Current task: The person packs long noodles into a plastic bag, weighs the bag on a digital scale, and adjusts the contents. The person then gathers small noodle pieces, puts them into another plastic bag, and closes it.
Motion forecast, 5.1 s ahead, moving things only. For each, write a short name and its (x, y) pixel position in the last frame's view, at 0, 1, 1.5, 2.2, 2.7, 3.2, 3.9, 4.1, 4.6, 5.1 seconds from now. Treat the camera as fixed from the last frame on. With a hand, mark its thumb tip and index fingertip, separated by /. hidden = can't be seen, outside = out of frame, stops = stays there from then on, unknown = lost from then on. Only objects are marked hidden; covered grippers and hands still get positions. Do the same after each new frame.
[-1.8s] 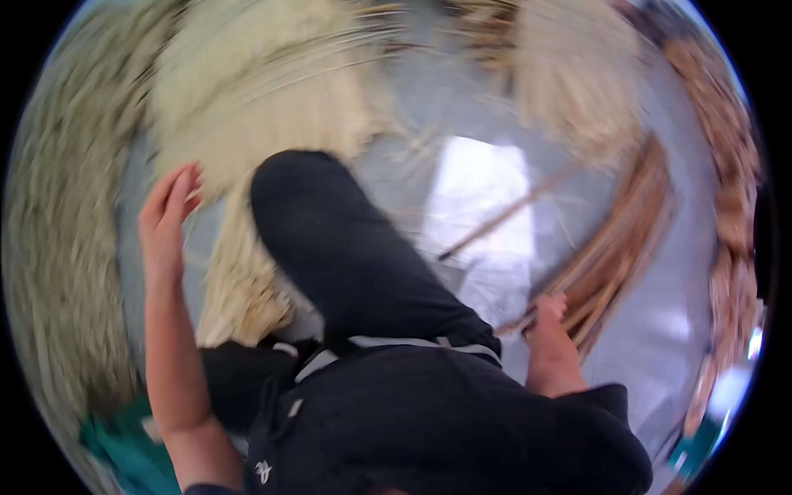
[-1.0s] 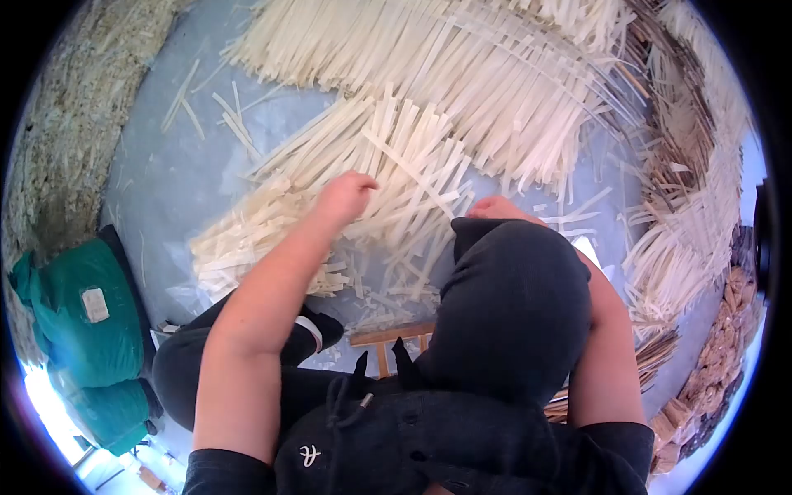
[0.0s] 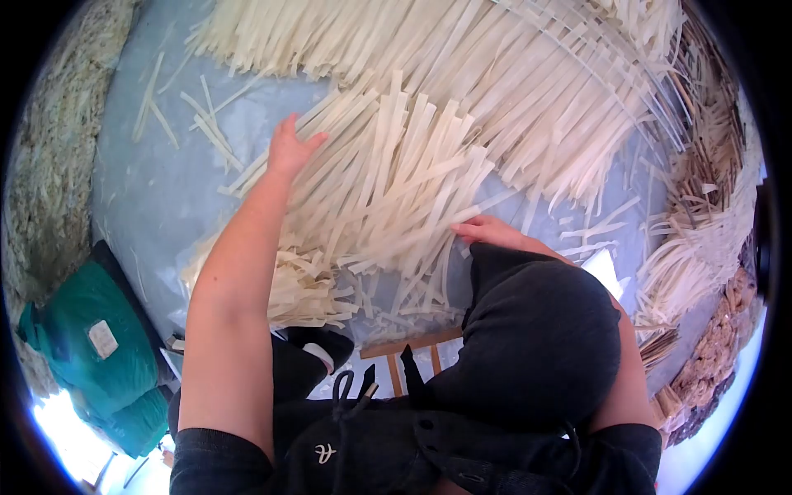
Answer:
large bundle of pale flat noodles: (377, 179) (445, 197) (477, 227) (401, 221) (398, 234) (400, 238) (393, 240) stops
left hand: (324, 135)/(293, 113) (443, 221)/(436, 178) (484, 262)/(457, 179) (386, 212)/(376, 203) (373, 217)/(362, 213) (372, 216)/(361, 210) (367, 219)/(347, 221) (365, 220)/(347, 221) (358, 222)/(352, 221) (363, 221)/(354, 218)
right hand: (454, 227)/(455, 231) (451, 211)/(437, 198) (493, 248)/(471, 204) (397, 214)/(399, 179) (296, 186)/(288, 149) (317, 163)/(324, 156) (409, 211)/(408, 207) (412, 209)/(415, 204) (472, 231)/(476, 224) (387, 217)/(392, 192)

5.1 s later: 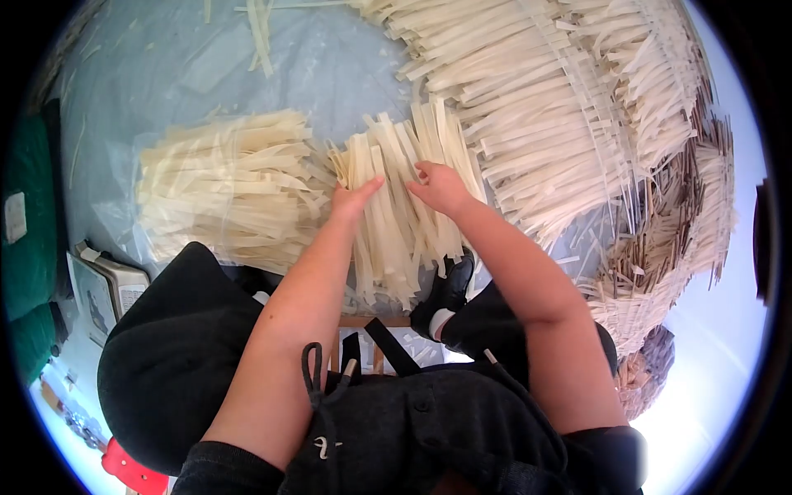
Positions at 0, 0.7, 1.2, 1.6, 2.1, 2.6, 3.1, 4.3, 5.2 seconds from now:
large bundle of pale flat noodles: (394, 208) (390, 211) (385, 220) (465, 242) (628, 379) (637, 390) (637, 398) (695, 360) (572, 338)
left hand: (381, 181)/(359, 177) (382, 181)/(359, 176) (384, 188)/(378, 186) (499, 231)/(487, 193) (661, 415)/(687, 304) (680, 402)/(696, 302) (667, 425)/(704, 297) (415, 160)/(433, 159) (604, 292)/(565, 223)
right hand: (408, 186)/(416, 167) (400, 166)/(410, 147) (391, 190)/(393, 189) (449, 251)/(455, 202) (611, 369)/(643, 307) (657, 377)/(683, 334) (678, 385)/(705, 315) (722, 365)/(732, 328) (617, 359)/(614, 279)

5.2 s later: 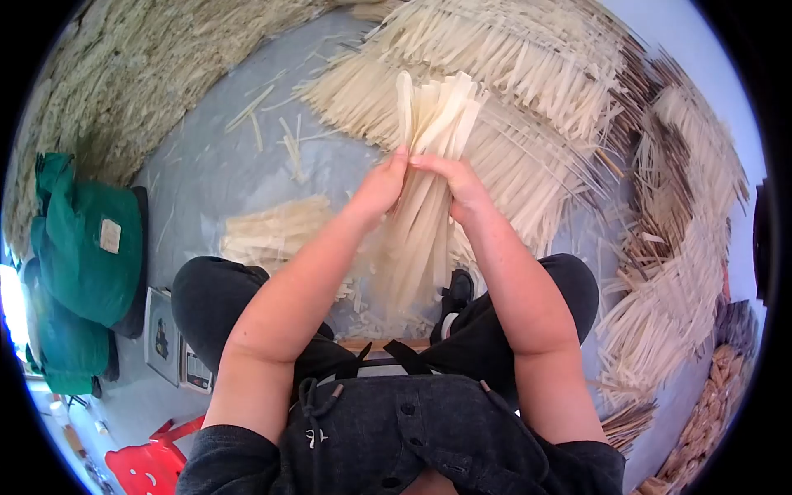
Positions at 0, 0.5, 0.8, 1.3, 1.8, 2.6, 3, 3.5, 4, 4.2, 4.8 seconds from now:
clear plastic bag of noodles: (270, 233) (270, 233) (270, 233) (246, 226) (228, 221) (248, 225) (242, 224) (254, 227) (276, 238) (277, 236) (258, 221)
large bundle of pale flat noodles: (423, 186) (381, 190) (336, 202) (283, 219) (303, 230) (279, 222) (277, 228) hidden hidden hidden hidden
left hand: (402, 148)/(402, 151) (298, 148)/(302, 153) (272, 215)/(266, 220) (248, 226)/(250, 227) (249, 216)/(251, 219) (255, 225)/(257, 229) (260, 224)/(261, 228) (215, 220)/(207, 215) (220, 224)/(215, 227) (218, 224)/(216, 224) (266, 231)/(261, 230)
right hand: (417, 158)/(416, 146) (363, 166)/(369, 151) (318, 192)/(333, 172) (288, 238)/(284, 202) (308, 239)/(290, 217) (288, 204)/(289, 178) (299, 218)/(315, 203) (314, 230)/(311, 195) (383, 219)/(383, 212) (356, 215)/(373, 202) (305, 193)/(323, 194)

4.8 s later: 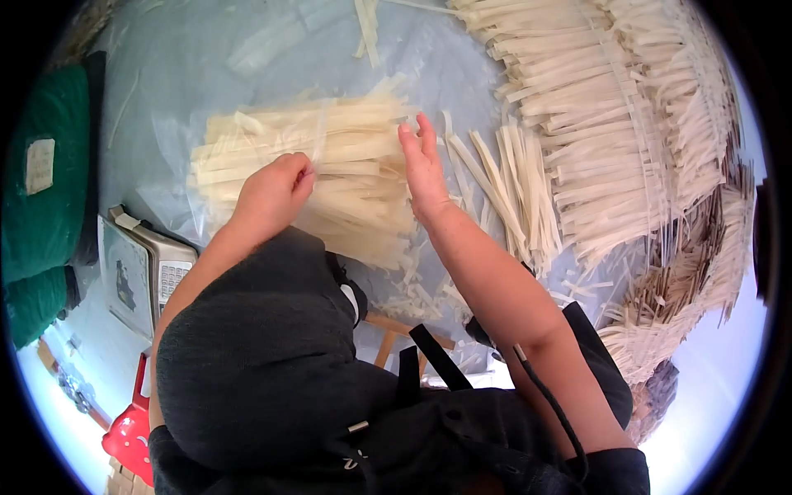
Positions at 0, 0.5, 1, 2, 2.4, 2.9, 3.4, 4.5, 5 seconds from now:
clear plastic bag of noodles: (303, 161) (291, 167) (283, 153) (311, 182) (349, 175) (364, 173) (367, 177) (384, 184) (385, 185)
digital scale: (142, 272) (142, 272) (142, 272) (129, 300) (134, 280) (146, 235) (161, 219) (159, 187) (159, 187)
left hand: (313, 178)/(302, 169) (264, 187)/(262, 192) (288, 179)/(297, 174) (150, 278)/(133, 270) (142, 271)/(134, 250) (162, 217)/(153, 191) (159, 233)/(133, 225) (168, 225)/(149, 213) (246, 189)/(214, 167)
right hand: (412, 125)/(424, 121) (403, 167)/(423, 143) (332, 205)/(332, 168) (430, 200)/(432, 201) (464, 216)/(466, 217) (464, 208)/(468, 211) (470, 204)/(472, 206) (485, 226)/(486, 229) (474, 230)/(475, 240)

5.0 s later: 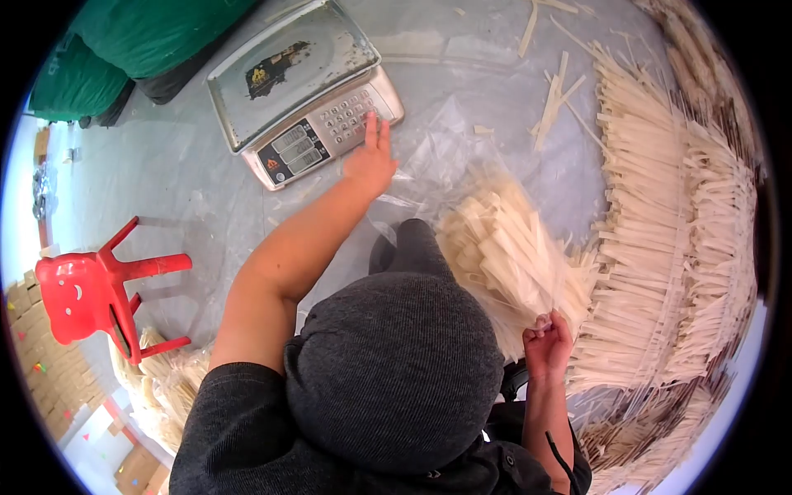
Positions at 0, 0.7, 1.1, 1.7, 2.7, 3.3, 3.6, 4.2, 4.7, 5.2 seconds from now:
clear plastic bag of noodles: (497, 241) (509, 246) (527, 174) (329, 48) (309, 66) stops
small bundle of pale flat noodles: (558, 314) (558, 314) (558, 314) (558, 314) (558, 314) (558, 314) (558, 314) (562, 287) (531, 262) (470, 204)
left hand: (395, 163)/(381, 124) (386, 189)/(385, 170) (439, 251)/(459, 195) (321, 102)/(355, 82) (374, 194)/(383, 189) (388, 210)/(395, 204) (407, 203)/(413, 196) (446, 226)/(448, 222) (453, 233)/(454, 227) (474, 220)/(478, 214)
right hand: (556, 312)/(554, 319) (598, 307)/(597, 310) (649, 279)/(649, 249) (262, 16)/(266, 22) (436, 136)/(428, 124) (468, 239)/(464, 227) (542, 305)/(576, 296) (544, 307)/(580, 299) (530, 287)/(546, 277) (478, 253)/(498, 223)

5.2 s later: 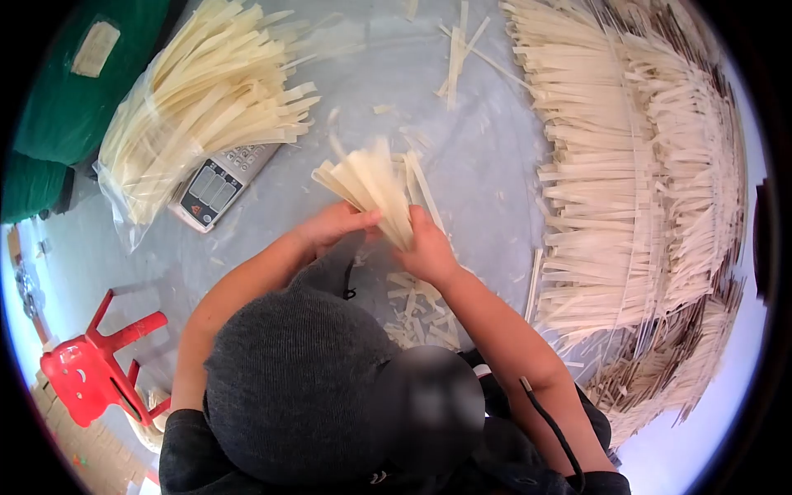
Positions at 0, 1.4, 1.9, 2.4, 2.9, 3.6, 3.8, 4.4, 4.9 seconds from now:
clear plastic bag of noodles: (192, 105) (165, 128) (160, 129) (126, 151) (126, 151) (146, 141) (153, 137) (162, 133) (162, 135)
small bundle of pale flat noodles: (377, 192) (207, 61) hidden hidden hidden hidden hidden hidden hidden
thin handful of pale noodles: hidden hidden hidden hidden hidden (190, 89) (197, 94) (205, 92) (310, 70)
left hand: (377, 210)/(389, 200) (141, 104)/(134, 94) (157, 98)/(157, 90) (87, 190)/(57, 195) (103, 169)/(83, 158) (173, 128)/(155, 91) (183, 124)/(159, 90) (178, 126)/(159, 105) (179, 116)/(168, 97)
right hand: (401, 240)/(411, 202) (185, 95)/(159, 72) (201, 28)/(259, 3) (351, 25)/(368, 27) (270, 53)/(272, 43) (204, 83)/(199, 75) (222, 86)/(216, 81) (230, 94)/(228, 70) (391, 116)/(403, 100)

